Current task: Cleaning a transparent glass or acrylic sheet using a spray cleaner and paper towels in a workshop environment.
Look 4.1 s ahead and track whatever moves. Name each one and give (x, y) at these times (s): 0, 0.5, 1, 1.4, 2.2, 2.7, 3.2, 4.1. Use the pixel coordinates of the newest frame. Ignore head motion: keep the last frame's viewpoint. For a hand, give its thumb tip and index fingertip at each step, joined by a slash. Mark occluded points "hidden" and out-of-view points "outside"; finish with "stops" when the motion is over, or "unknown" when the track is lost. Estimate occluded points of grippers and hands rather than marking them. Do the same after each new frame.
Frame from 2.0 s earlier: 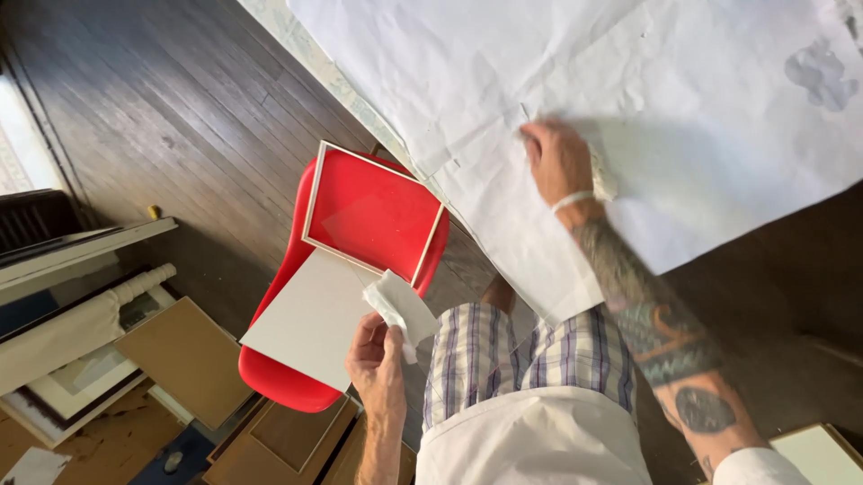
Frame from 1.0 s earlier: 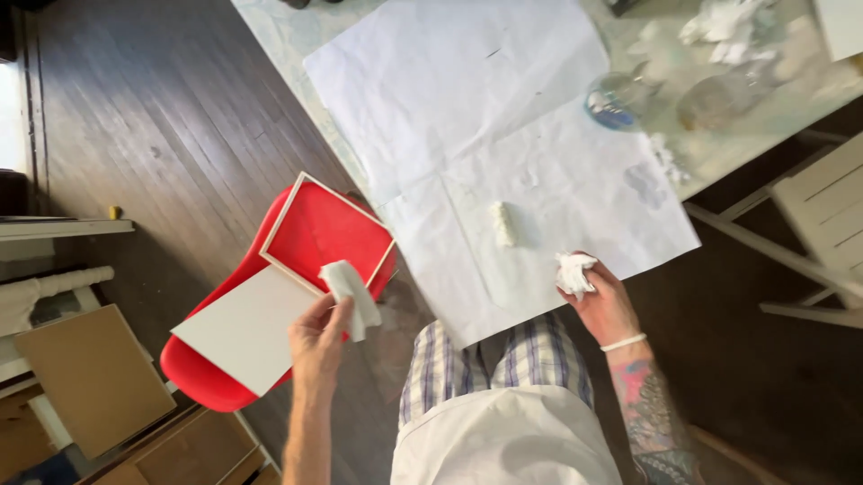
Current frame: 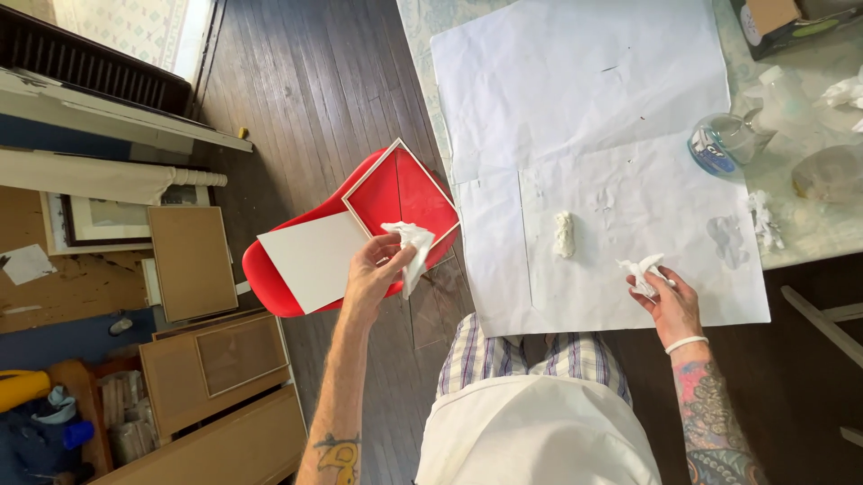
clear glass sheet: (462, 263) (451, 260) (309, 234) (196, 240) outside (17, 291) (124, 320) (198, 311)
folded white paper towel: (411, 251) (392, 251) (157, 283) outside outside outside outside (11, 407)
crumpled white paper towel: (642, 275) (646, 268) (554, 256) (445, 217) (360, 225) (378, 204) (396, 250) (422, 196)
left hand: (414, 249)/(402, 240) (393, 241)/(393, 237) (136, 273)/(146, 252) outside outside outside outside outside
right hand: (646, 271)/(652, 266) (648, 266)/(652, 261) (553, 246)/(515, 214) (452, 223)/(445, 192) (400, 230)/(366, 183) (404, 222)/(391, 161) (420, 265)/(408, 207) (443, 196)/(429, 149)

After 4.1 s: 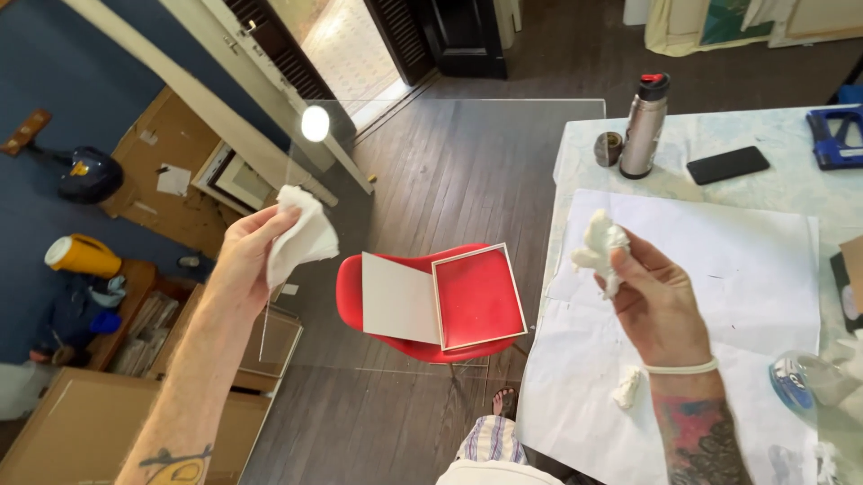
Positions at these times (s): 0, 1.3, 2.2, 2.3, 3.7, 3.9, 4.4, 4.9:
clear glass sheet: (438, 240) (523, 261) (544, 302) stops
folded white paper towel: (302, 233) (386, 243) (509, 267) (512, 270) stops
crumpled white paper towel: (599, 249) (656, 266) (594, 368) (585, 360) (544, 344) (498, 344) (506, 339) (538, 341)
left hand: (300, 211)/(305, 205) (386, 227)/(397, 235) (521, 261)/(519, 260) (522, 265)/(521, 264) (516, 270)/(507, 287) stops
right hand: (616, 253)/(617, 226) (671, 264)/(668, 252) (603, 369)/(609, 362) (594, 362)/(600, 358) (546, 349)/(547, 344) (498, 347)/(497, 338) (503, 347)/(500, 337) (538, 348)/(536, 337)

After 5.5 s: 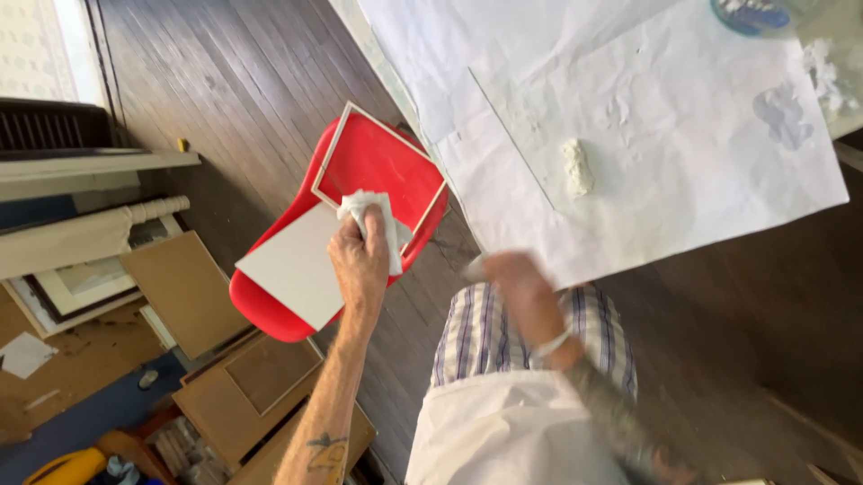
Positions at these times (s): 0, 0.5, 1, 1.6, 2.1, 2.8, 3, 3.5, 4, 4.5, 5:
clear glass sheet: (440, 206) (440, 203) (440, 203) (440, 203) (448, 194) (448, 194) (444, 196) (450, 195) (318, 254) (187, 383) (227, 398)
folded white paper towel: (374, 224) (374, 224) (373, 225) (373, 227) (382, 224) (380, 223) (377, 224) (379, 224) (179, 332) outside outside
crumpled white paper towel: (476, 268) (460, 285) (440, 292) (544, 241) (466, 279) (460, 263) (485, 242) (435, 388) (514, 190) (575, 207) (606, 360)
left hand: (374, 210)/(382, 240) (374, 211)/(382, 240) (375, 213)/(380, 242) (372, 216)/(380, 245) (377, 212)/(389, 244) (380, 211)/(387, 243) (375, 211)/(384, 242) (380, 211)/(387, 243) (176, 309)/(187, 364) outside outside
right hand: (489, 272)/(484, 258) (464, 291)/(454, 283) (444, 293)/(437, 286) (540, 225)/(540, 219) (472, 288)/(463, 285) (458, 278)/(443, 271) (495, 248)/(487, 235) (450, 380)/(443, 371) (519, 179)/(519, 163) (580, 166)/(563, 173) (603, 371)/(599, 356)

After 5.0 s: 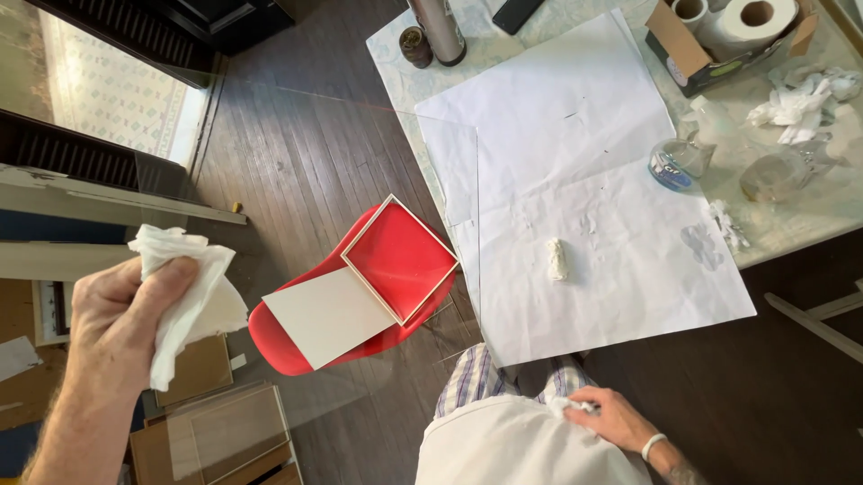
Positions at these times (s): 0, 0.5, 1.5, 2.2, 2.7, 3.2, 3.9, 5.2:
clear glass sheet: (330, 256) (309, 270) (249, 265) (202, 275) (289, 234) (300, 311) (342, 342) (350, 328)
folded white paper towel: (189, 294) (136, 339) (1, 360) outside (121, 359) (163, 432) (196, 467) (159, 428)
crumpled white paper towel: (569, 406) (509, 261) (455, 222) (361, 136) (427, 107) (439, 210) (484, 249) (508, 230)
left hand: (185, 262)/(184, 318) (128, 301)/(150, 336) outside outside/(0, 373) (93, 342)/(132, 350) (132, 416)/(166, 435) (176, 452)/outside (134, 401)/(165, 435)
right hand: (565, 412)/(564, 405) (510, 257)/(502, 249) (477, 219)/(463, 196) (353, 102)/(351, 108) (433, 74)/(431, 79) (460, 196)/(447, 180) (495, 241)/(490, 222) (518, 217)/(514, 207)

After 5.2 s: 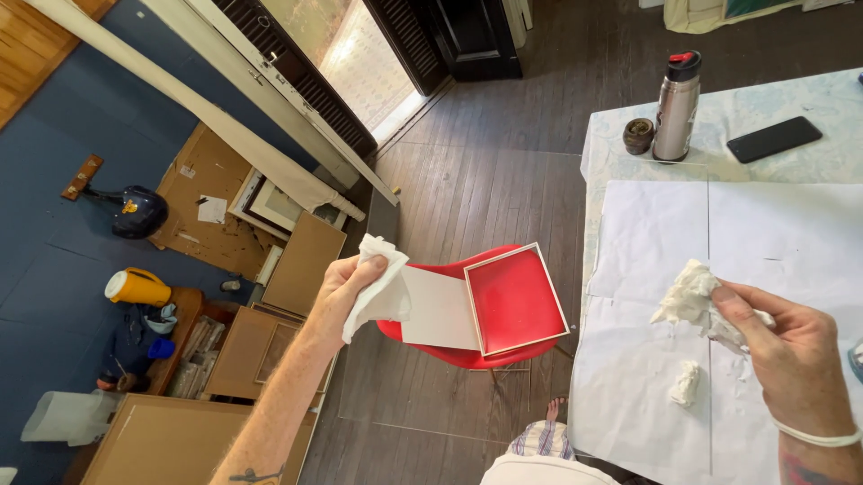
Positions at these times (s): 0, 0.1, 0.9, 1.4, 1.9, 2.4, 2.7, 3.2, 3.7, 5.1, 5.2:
clear glass sheet: (533, 299) (535, 299) (535, 300) (528, 290) (648, 321) (609, 308) (604, 303) (607, 277) (601, 286) (595, 294) (594, 296)
folded white paper towel: (380, 286) (384, 282) (389, 280) (433, 269) (604, 303) (609, 307) (612, 302) (604, 270) (586, 272) (573, 281) (571, 283)
crumpled white paper towel: (699, 302) (703, 304) (706, 301) (659, 349) (757, 448) (771, 439) stops
spray bottle of blue cleaner: (858, 358) (858, 358) (858, 358) (858, 358) (858, 358) (858, 358) (858, 358) (858, 358) outside (760, 444) (790, 451)
left hand: (380, 260)/(379, 293) (386, 256)/(381, 291) (398, 258)/(408, 279) (444, 254)/(418, 286) (584, 292)/(577, 286) (605, 286)/(606, 281) (608, 283)/(609, 280) (573, 275)/(595, 266) (581, 252)/(589, 265) (549, 241)/(573, 270) (549, 240)/(573, 271)
right hand: (716, 295)/(712, 288) (725, 296)/(717, 289) (724, 286)/(719, 279) (674, 349)/(676, 335) (755, 448)/(770, 458) (736, 475)/(758, 480) outside (768, 450)/(771, 448) outside (719, 408)/(731, 406) (739, 392)/(747, 390)

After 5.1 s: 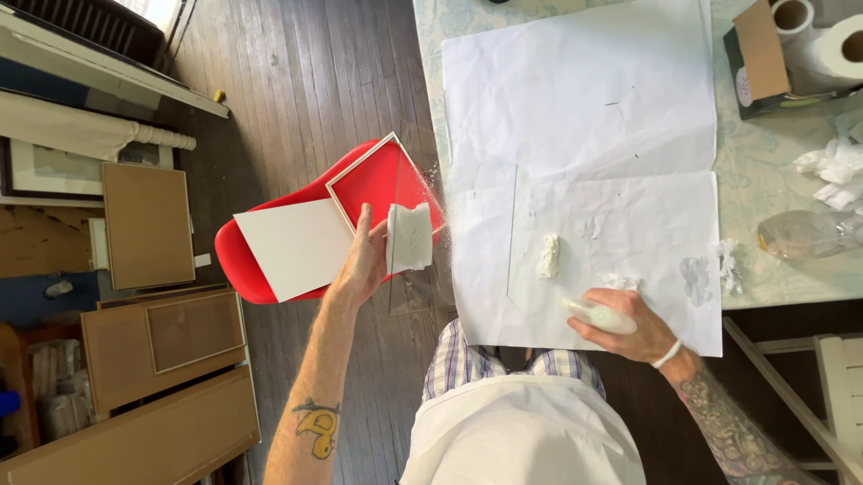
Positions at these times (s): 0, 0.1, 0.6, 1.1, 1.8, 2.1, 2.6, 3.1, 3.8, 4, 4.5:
clear glass sheet: (438, 245) (438, 246) (439, 243) (457, 243) (458, 242) (448, 225) (443, 216) (431, 208) (429, 210) (431, 208) (427, 215)
folded white paper towel: (410, 237) (410, 239) (408, 234) (420, 225) (420, 220) (408, 221) (392, 220) (387, 218) (386, 222) (388, 217) (380, 220)
spray bottle of blue cleaner: (610, 323) (632, 325) (658, 362) (711, 201) (688, 207) stops
small damp paper towel wad: (728, 267) (728, 267) (728, 267) (727, 267) (725, 267) (738, 273) (529, 184) (526, 185) (457, 162) (521, 190) (399, 170)
left hand: (364, 205)/(411, 216) (364, 203)/(411, 215) (359, 201)/(407, 211) (381, 190)/(421, 203) (381, 181)/(416, 200) (368, 185)/(405, 201) (350, 188)/(394, 201) (345, 189)/(387, 202) (336, 194)/(385, 207) stops
right hand: (572, 325)/(581, 319) (587, 305)/(593, 301) (614, 339)/(623, 347) (716, 186)/(719, 174) (730, 273)/(750, 248) (743, 286)/(752, 267) (526, 187)/(531, 174) (520, 185)/(523, 176) (446, 176)/(444, 173) (517, 195)/(520, 186) (399, 183)/(399, 167)

